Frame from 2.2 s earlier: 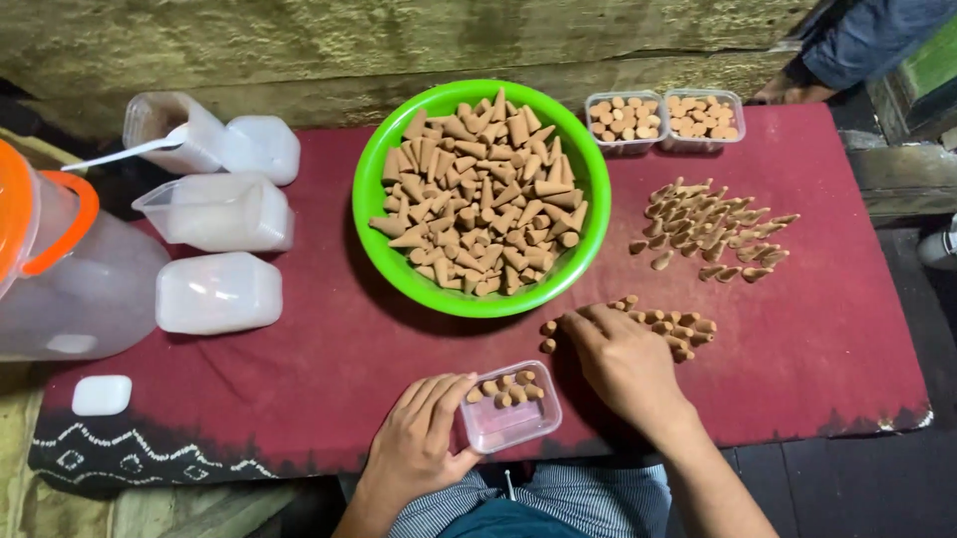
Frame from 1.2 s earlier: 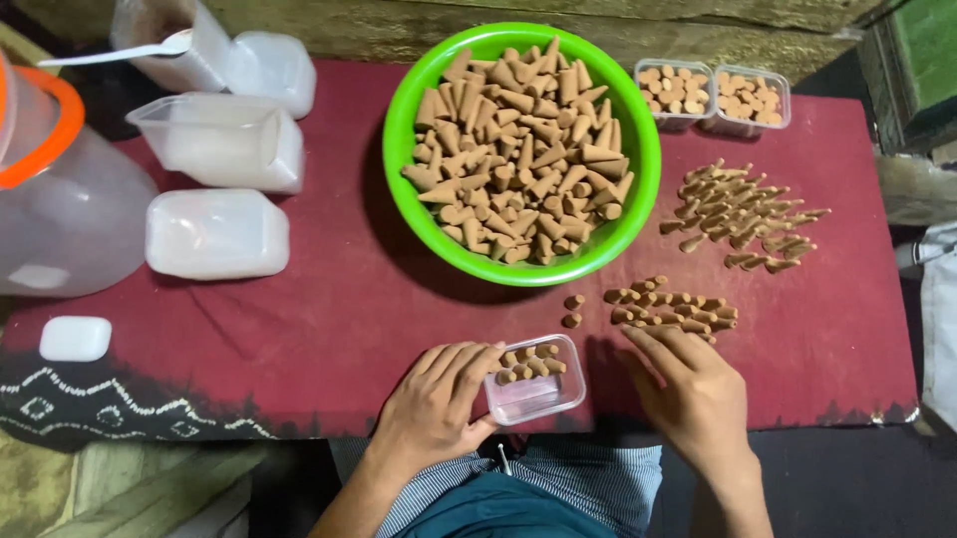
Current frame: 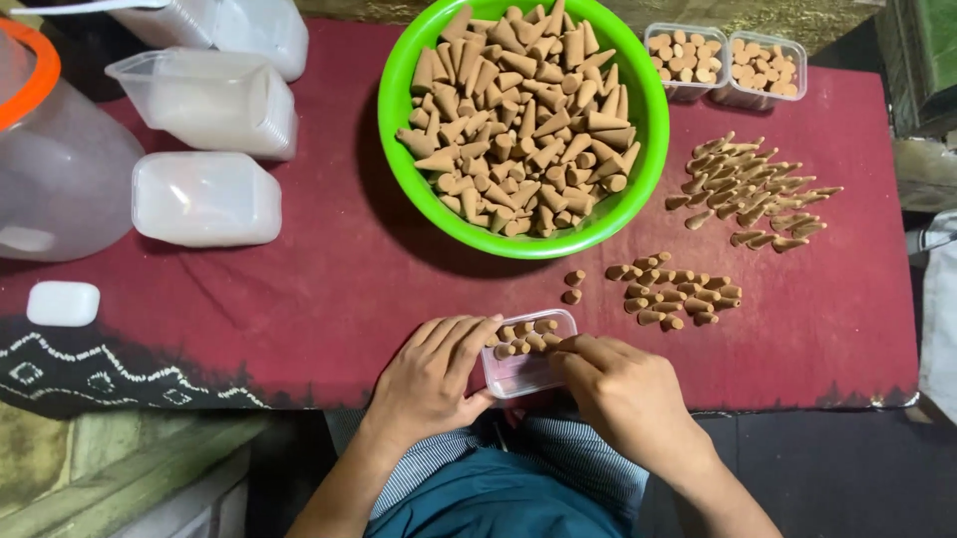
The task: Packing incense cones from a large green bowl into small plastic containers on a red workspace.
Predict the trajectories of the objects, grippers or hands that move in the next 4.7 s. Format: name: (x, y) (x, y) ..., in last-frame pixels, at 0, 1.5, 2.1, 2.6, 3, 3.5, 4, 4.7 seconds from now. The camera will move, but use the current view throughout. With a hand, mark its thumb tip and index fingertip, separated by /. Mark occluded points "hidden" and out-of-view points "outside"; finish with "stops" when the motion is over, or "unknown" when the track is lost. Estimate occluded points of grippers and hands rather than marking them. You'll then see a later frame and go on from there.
small clear plastic container: (529, 354) (533, 350) (538, 353) (553, 347) (545, 345) (518, 347) (524, 349) (549, 346)
brown incense cone: hidden (651, 314) (651, 314) (660, 315) (609, 361) (502, 350) (516, 362) (516, 362)
right hand: (564, 368)/(562, 366) (557, 376)/(553, 364) (644, 352)/(639, 343) (663, 327)/(673, 302) (633, 392)/(634, 361) (540, 368)/(516, 361) (660, 317)/(663, 303) (641, 304)/(656, 294)

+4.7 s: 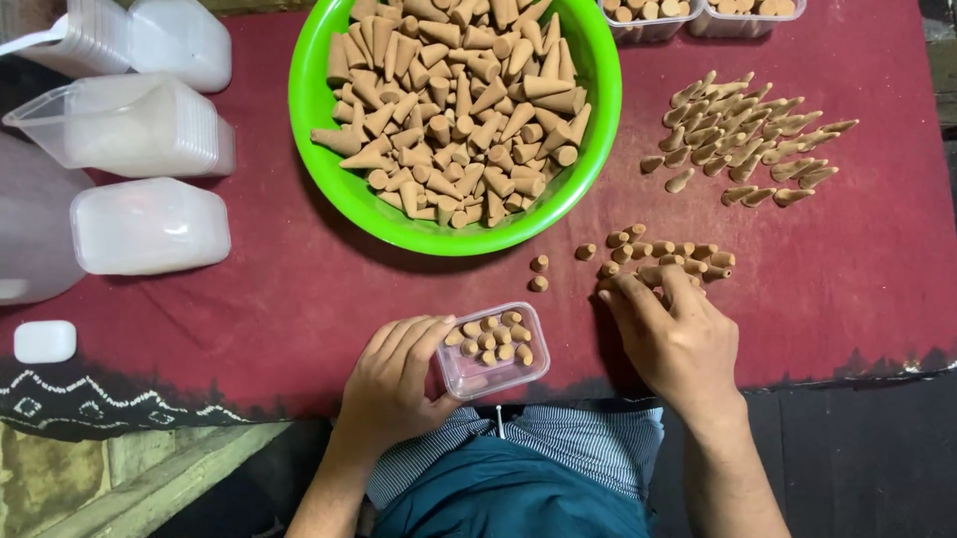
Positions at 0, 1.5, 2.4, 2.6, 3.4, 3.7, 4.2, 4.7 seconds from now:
brown incense cone: hidden (462, 352) (477, 372) stops
brown incense cone: hidden hidden (745, 196) (745, 196) (766, 197) (719, 331) (509, 350) hidden
brown incense cone: hidden hidden (769, 197) (769, 197) (724, 302) (704, 350) (654, 350) (536, 334)
left hand: (469, 377)/(448, 327) (445, 374)/(436, 321) (482, 412)/(449, 376) (478, 400)/(452, 377) (557, 378)/(537, 347) (714, 390)/(714, 303) (510, 359)/(501, 351) (493, 344)/(495, 342)
right hand: (607, 289)/(623, 277) (473, 382)/(450, 369) (673, 324)/(678, 318) (749, 294)/(748, 290) (757, 218)/(775, 192) (737, 348)/(750, 331) (660, 369)/(686, 369) (533, 341)/(533, 331)

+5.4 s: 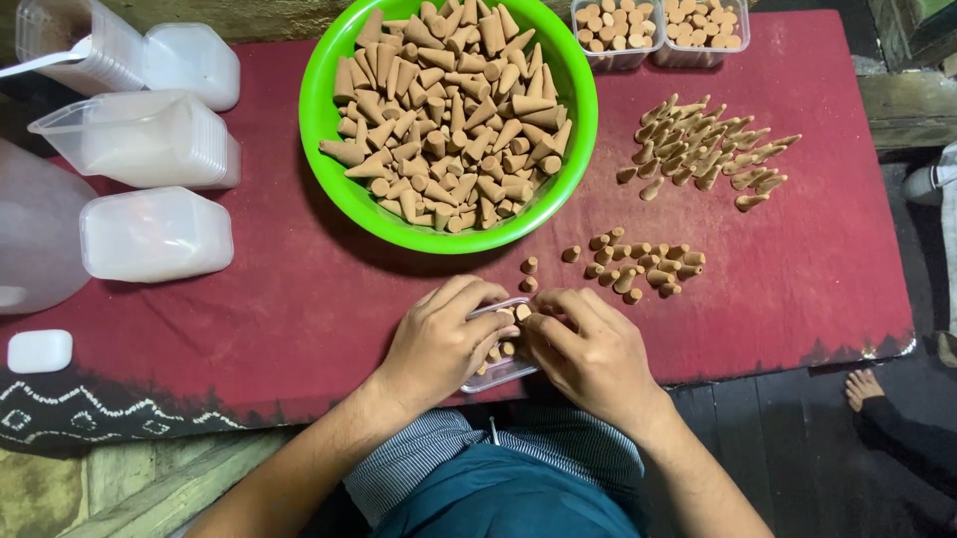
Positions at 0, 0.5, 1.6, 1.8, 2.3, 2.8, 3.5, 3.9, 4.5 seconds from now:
brown incense cone: hidden hidden (759, 201) (756, 184) (670, 265) (494, 344) (459, 333) (460, 329) hidden
brown incense cone: hidden hidden hidden hidden (675, 286) (514, 322) (485, 327) (484, 319) (482, 319)
left hand: (506, 324)/(504, 324) (504, 325)/(513, 317) (409, 328)/(416, 311) (409, 327)/(416, 312) (465, 355)/(468, 338) (488, 368)/(485, 332) (458, 347)/(462, 324) (462, 340)/(464, 325) (463, 348)/(465, 323)
right hand: (531, 325)/(530, 325) (545, 340)/(541, 329) (731, 208)/(788, 170) (746, 185)/(779, 157) (701, 271)/(703, 281) (512, 362)/(518, 340) (490, 341)/(494, 324) (489, 333)/(485, 318) (500, 344)/(481, 319)

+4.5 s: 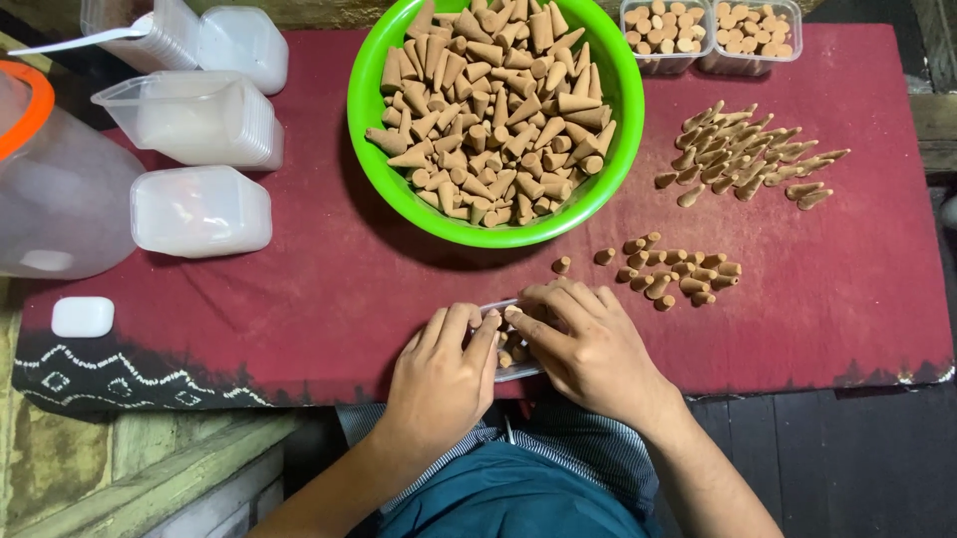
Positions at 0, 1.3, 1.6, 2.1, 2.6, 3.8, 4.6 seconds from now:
brown incense cone: hidden hidden (679, 300) (516, 348) (497, 330) (487, 335) (493, 350)
brown incense cone: hidden hidden (669, 315) (628, 330) (559, 345) (506, 331) (508, 327)
left hand: (493, 340)/(496, 314) (457, 350)/(452, 328) (515, 379)/(516, 351) (505, 353)/(508, 341) (489, 343)/(497, 322) (489, 338)/(486, 343) (500, 374)/(479, 330)
right hand: (529, 338)/(512, 312) (732, 189)/(734, 174) (682, 311)/(706, 309) (630, 338)/(649, 303) (548, 361)/(564, 343) (519, 349)/(514, 328) (633, 347)/(627, 329)

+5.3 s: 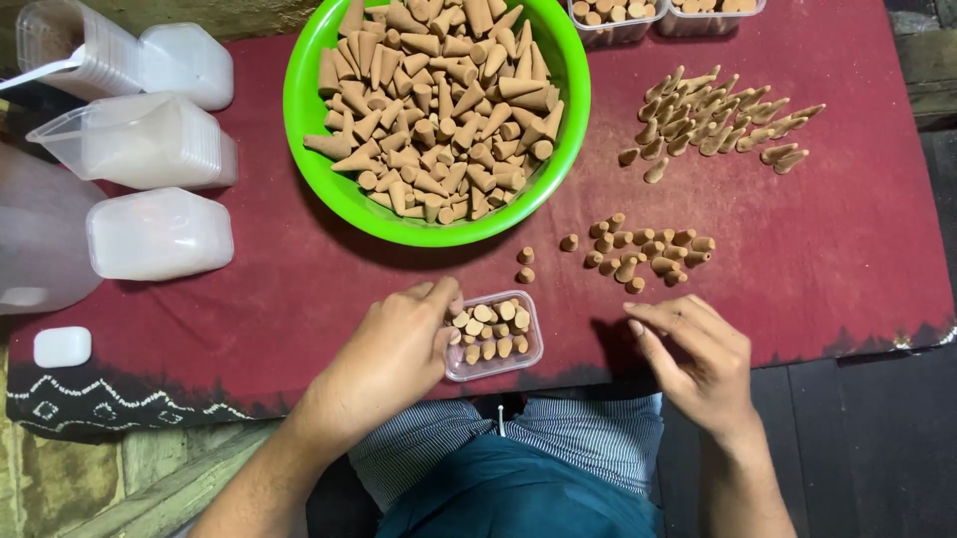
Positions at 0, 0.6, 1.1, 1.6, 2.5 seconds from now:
brown incense cone: (656, 170) (646, 172) (472, 357) (440, 352) hidden
left hand: (447, 333)/(454, 305) (438, 326)/(443, 318) (436, 332)/(441, 323) (438, 336)/(432, 324) (451, 382)/(441, 358)
right hand: (632, 319)/(623, 310) (644, 162)/(660, 151) (494, 376)/(488, 353) (462, 360)/(451, 359) (547, 331)/(532, 311)

